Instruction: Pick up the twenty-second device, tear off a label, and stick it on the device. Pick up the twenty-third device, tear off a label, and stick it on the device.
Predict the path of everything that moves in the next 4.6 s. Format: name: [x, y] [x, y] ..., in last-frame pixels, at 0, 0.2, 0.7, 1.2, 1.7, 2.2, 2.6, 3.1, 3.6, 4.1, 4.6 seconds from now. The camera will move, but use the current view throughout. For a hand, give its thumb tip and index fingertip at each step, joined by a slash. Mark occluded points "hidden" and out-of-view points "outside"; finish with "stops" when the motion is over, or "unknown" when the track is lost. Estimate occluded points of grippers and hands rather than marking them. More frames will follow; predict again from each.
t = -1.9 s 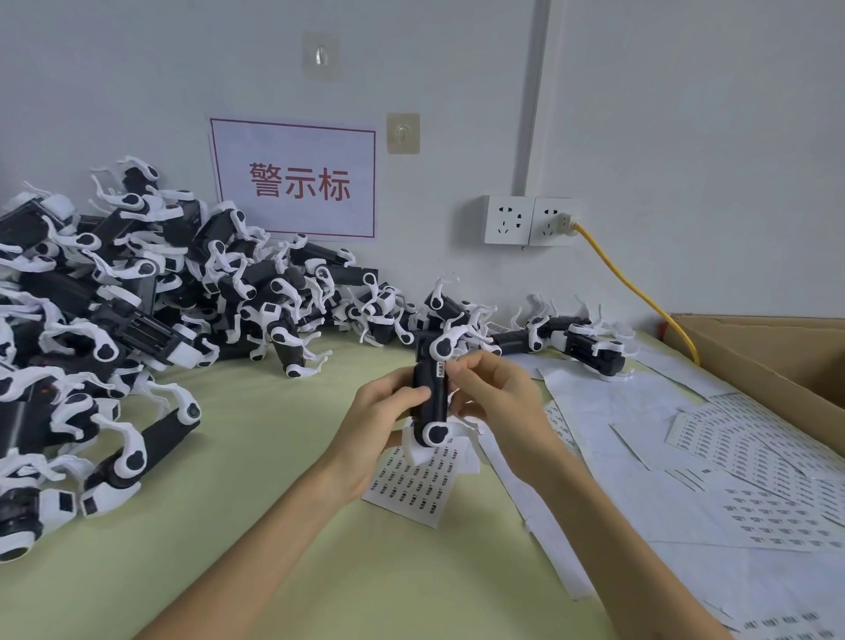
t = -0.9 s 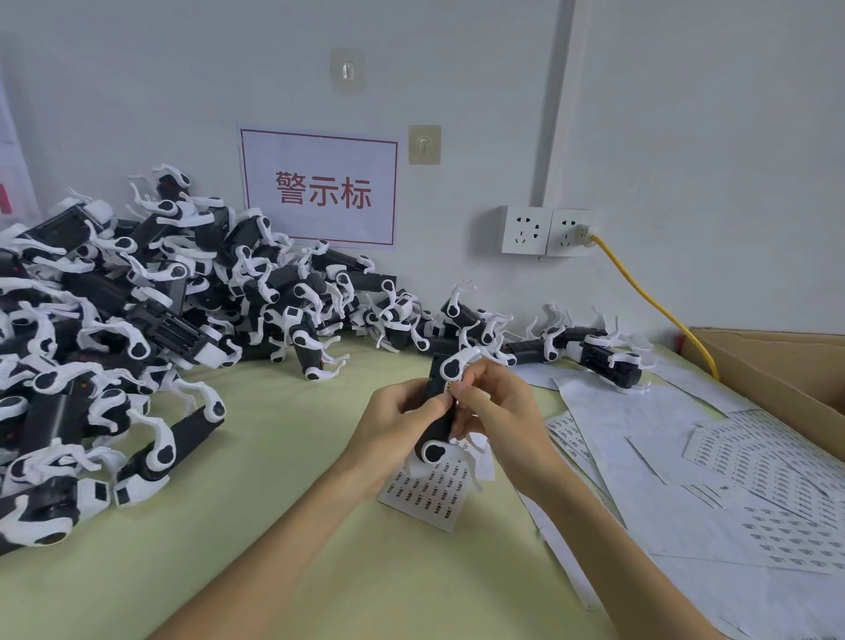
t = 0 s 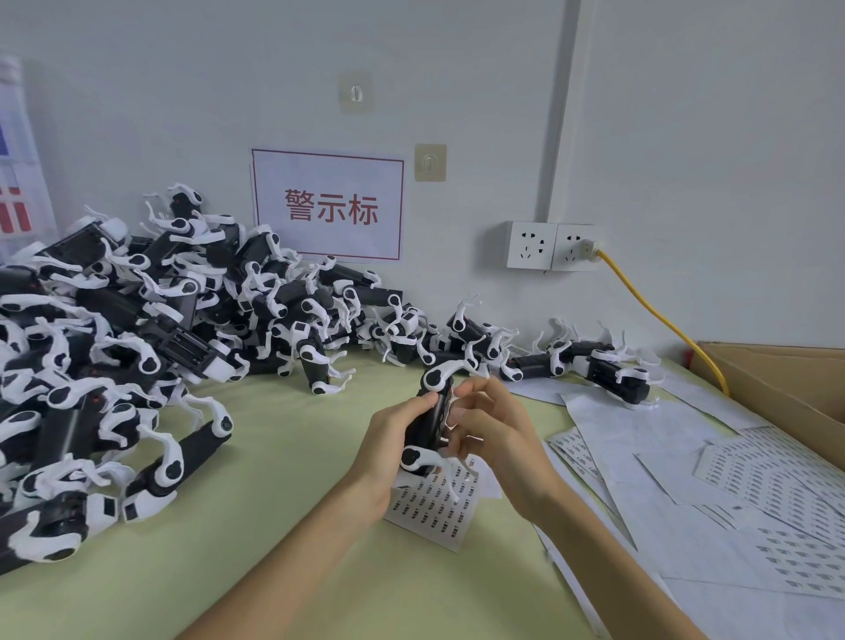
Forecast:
black and white robot dog toy: [429, 417] [422, 417] [425, 427] [431, 426] [483, 384] outside hidden hidden hidden hidden hidden
black and white robot dog toy: [181, 459] [181, 459] [181, 459] [181, 459] [181, 459] [181, 459] [181, 459] [162, 471] [332, 373] [412, 403] [446, 378]
left hand: [437, 394]/[456, 422] [427, 393]/[444, 422] [437, 403]/[446, 425] [436, 390]/[470, 424] [328, 378]/[363, 386] [342, 390]/[365, 397] [274, 405]/[301, 410] [172, 411]/[239, 407] [368, 363]/[407, 404] [446, 414]/[417, 469] [401, 376]/[439, 382]
right hand: [454, 418]/[453, 401] [468, 409]/[470, 387] [492, 393]/[492, 377] [502, 377]/[474, 395] [514, 384]/[499, 388] [673, 368]/[655, 356] [602, 367]/[582, 353] [566, 369]/[559, 366] [530, 377]/[515, 380] [460, 400]/[428, 434] [460, 398]/[464, 411]

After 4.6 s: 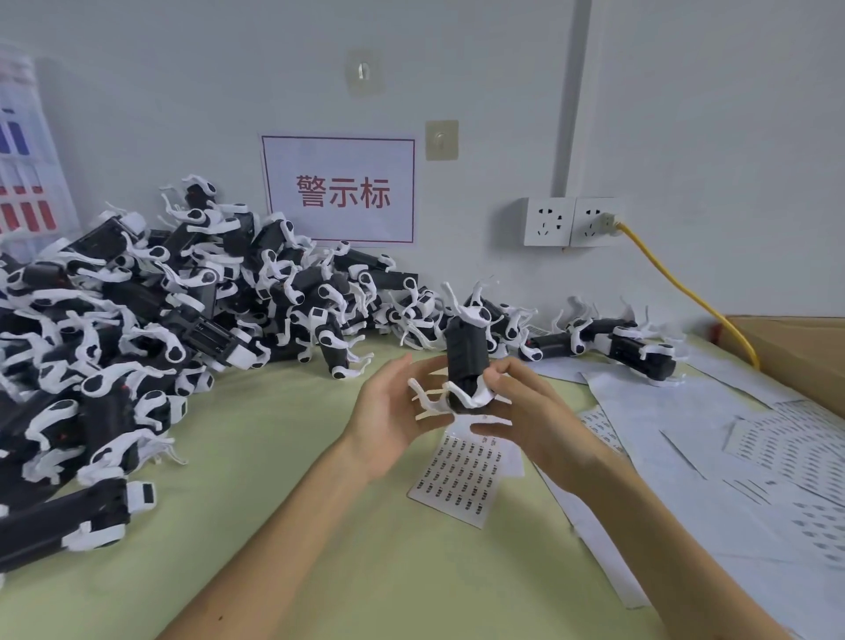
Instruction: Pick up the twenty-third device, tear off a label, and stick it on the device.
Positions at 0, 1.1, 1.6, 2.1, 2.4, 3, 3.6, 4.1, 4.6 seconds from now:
black and white robot dog toy: [467, 356] [497, 402] [473, 382] [425, 373] [417, 366] [441, 367] [456, 367] [460, 364] [481, 386]
white sheet of small labels: [462, 468] [462, 468] [462, 468] [462, 468] [469, 468] [499, 454] [500, 446] [492, 449] [464, 466]
left hand: [421, 357]/[459, 363] [493, 405]/[512, 402] [469, 378]/[495, 376] [442, 379]/[449, 385] [427, 360]/[438, 366] [459, 371]/[476, 379] [463, 389]/[486, 371] [472, 388]/[489, 370] [484, 408]/[498, 401]
right hand: [482, 376]/[486, 390] [491, 371]/[506, 385] [493, 375]/[472, 362] [493, 416]/[520, 383] [485, 434]/[507, 395] [487, 408]/[479, 360] [498, 374]/[491, 360] [504, 383]/[489, 370] [496, 380]/[502, 394]

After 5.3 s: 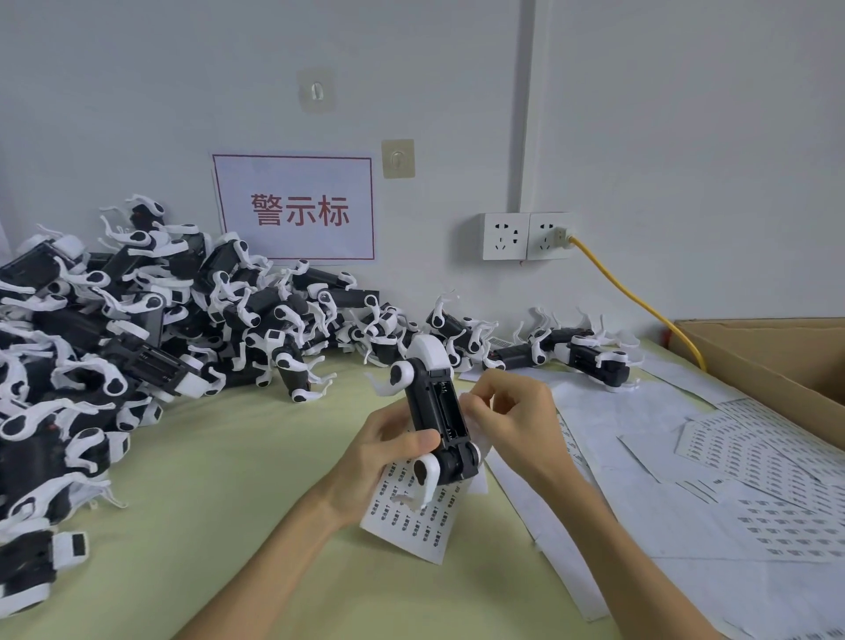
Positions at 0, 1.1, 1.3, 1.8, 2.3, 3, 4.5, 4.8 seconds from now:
black and white robot dog toy: [437, 413] [411, 392] [377, 380] [420, 395] [422, 395] [400, 379] [413, 417] [395, 407]
left hand: [440, 431]/[455, 427] [425, 405]/[432, 392] [397, 393]/[395, 375] [432, 412]/[443, 402] [433, 410]/[450, 396] [421, 389]/[427, 393] [412, 384]/[440, 415] [390, 380]/[419, 400]
right hand: [467, 402]/[473, 416] [482, 376]/[481, 352] [481, 381]/[481, 365] [464, 398]/[462, 396] [460, 395]/[461, 396] [425, 415]/[462, 339] [473, 360]/[473, 356] [464, 387]/[466, 394]

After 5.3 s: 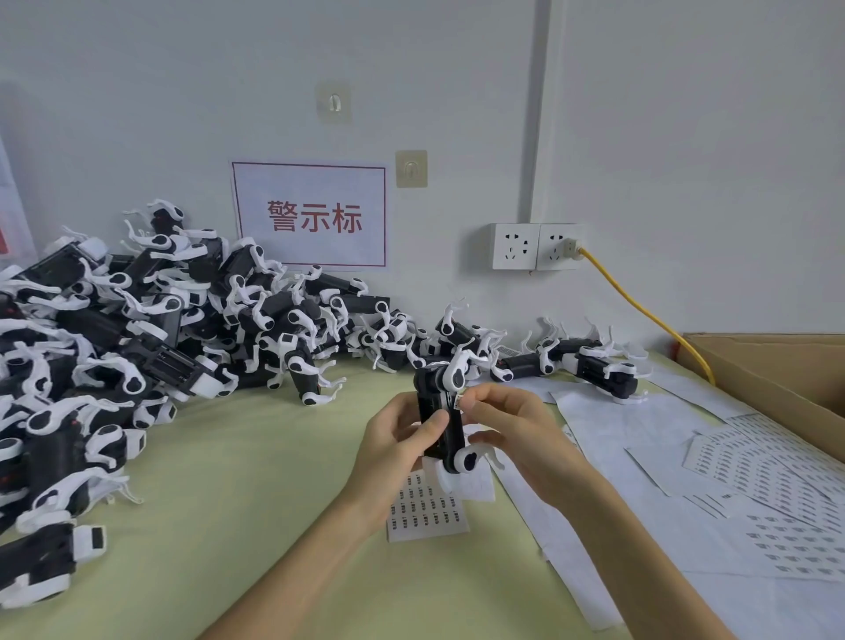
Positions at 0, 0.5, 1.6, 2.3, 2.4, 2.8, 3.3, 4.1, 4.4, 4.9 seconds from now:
black and white robot dog toy: [441, 416] [439, 416] [437, 414] [437, 413] [437, 413] [436, 414] [433, 415] [422, 428] [426, 437] [425, 439]
small white label: [457, 400] [457, 403] hidden hidden hidden hidden [438, 395] hidden hidden hidden
left hand: [446, 413]/[445, 408] [447, 417]/[442, 404] [445, 417]/[436, 403] [447, 417]/[437, 400] [446, 417]/[437, 400] [447, 418]/[438, 403] [428, 404]/[449, 410] [424, 405]/[441, 431] [426, 409]/[448, 432] [426, 412]/[448, 434]
right hand: [459, 403]/[455, 412] [458, 403]/[458, 410] [456, 401]/[457, 411] [457, 400]/[457, 410] [457, 401]/[457, 410] [457, 402]/[458, 411] [452, 407]/[453, 416] [434, 426]/[442, 430] stops

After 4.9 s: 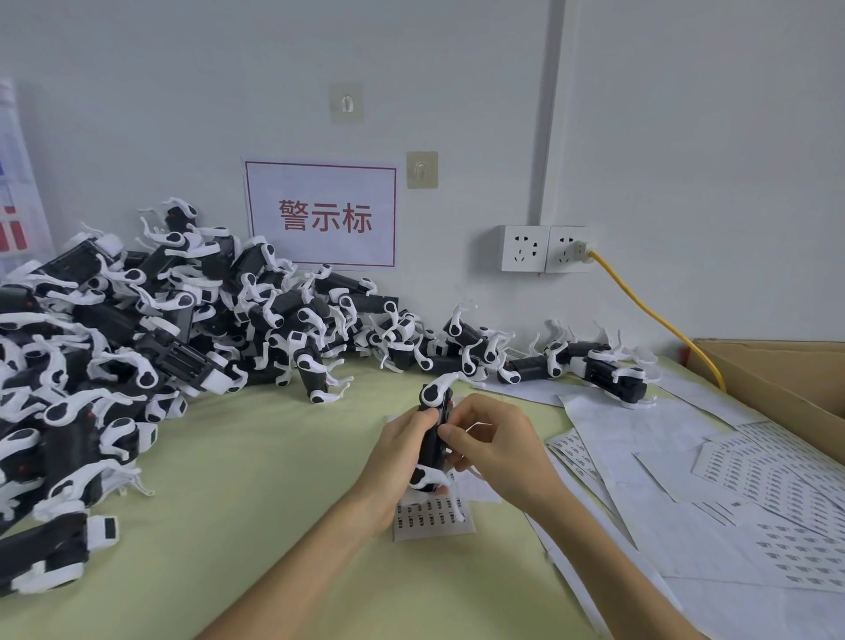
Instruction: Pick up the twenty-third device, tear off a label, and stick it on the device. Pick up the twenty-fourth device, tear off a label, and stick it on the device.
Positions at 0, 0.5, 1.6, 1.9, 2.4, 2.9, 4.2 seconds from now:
black and white robot dog toy: [432, 439] [430, 442] [432, 438] [444, 462] [552, 368] hidden hidden
left hand: [433, 412]/[455, 435] [433, 415]/[454, 444] [430, 412]/[447, 429] [451, 423]/[471, 434] [358, 384]/[380, 398] [386, 394]/[409, 406] [322, 351]/[327, 362]
right hand: [444, 430]/[450, 436] [444, 429]/[449, 437] [491, 388]/[492, 398] [474, 401]/[452, 400] [581, 379]/[568, 380] [686, 385]/[658, 364] [451, 456]/[435, 459]

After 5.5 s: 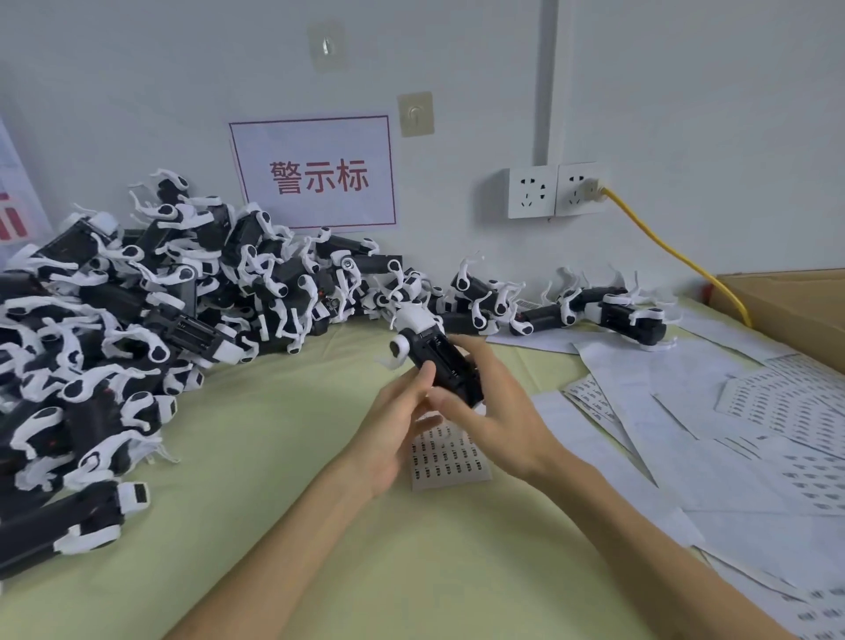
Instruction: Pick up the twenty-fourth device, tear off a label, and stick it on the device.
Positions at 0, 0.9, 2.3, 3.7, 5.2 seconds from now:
black and white robot dog toy: [442, 360] [470, 384] [356, 361] [426, 381] [398, 369]
white sheet of small labels: [448, 454] [448, 454] [465, 418] [468, 425] [450, 441]
left hand: [437, 360]/[461, 362] [466, 386]/[478, 389] [348, 328]/[356, 396] [440, 371]/[467, 396] [397, 341]/[428, 358]
right hand: [430, 390]/[436, 344] [464, 349]/[493, 376] [495, 389]/[458, 357] [468, 364]/[460, 369] [478, 369]/[469, 328]

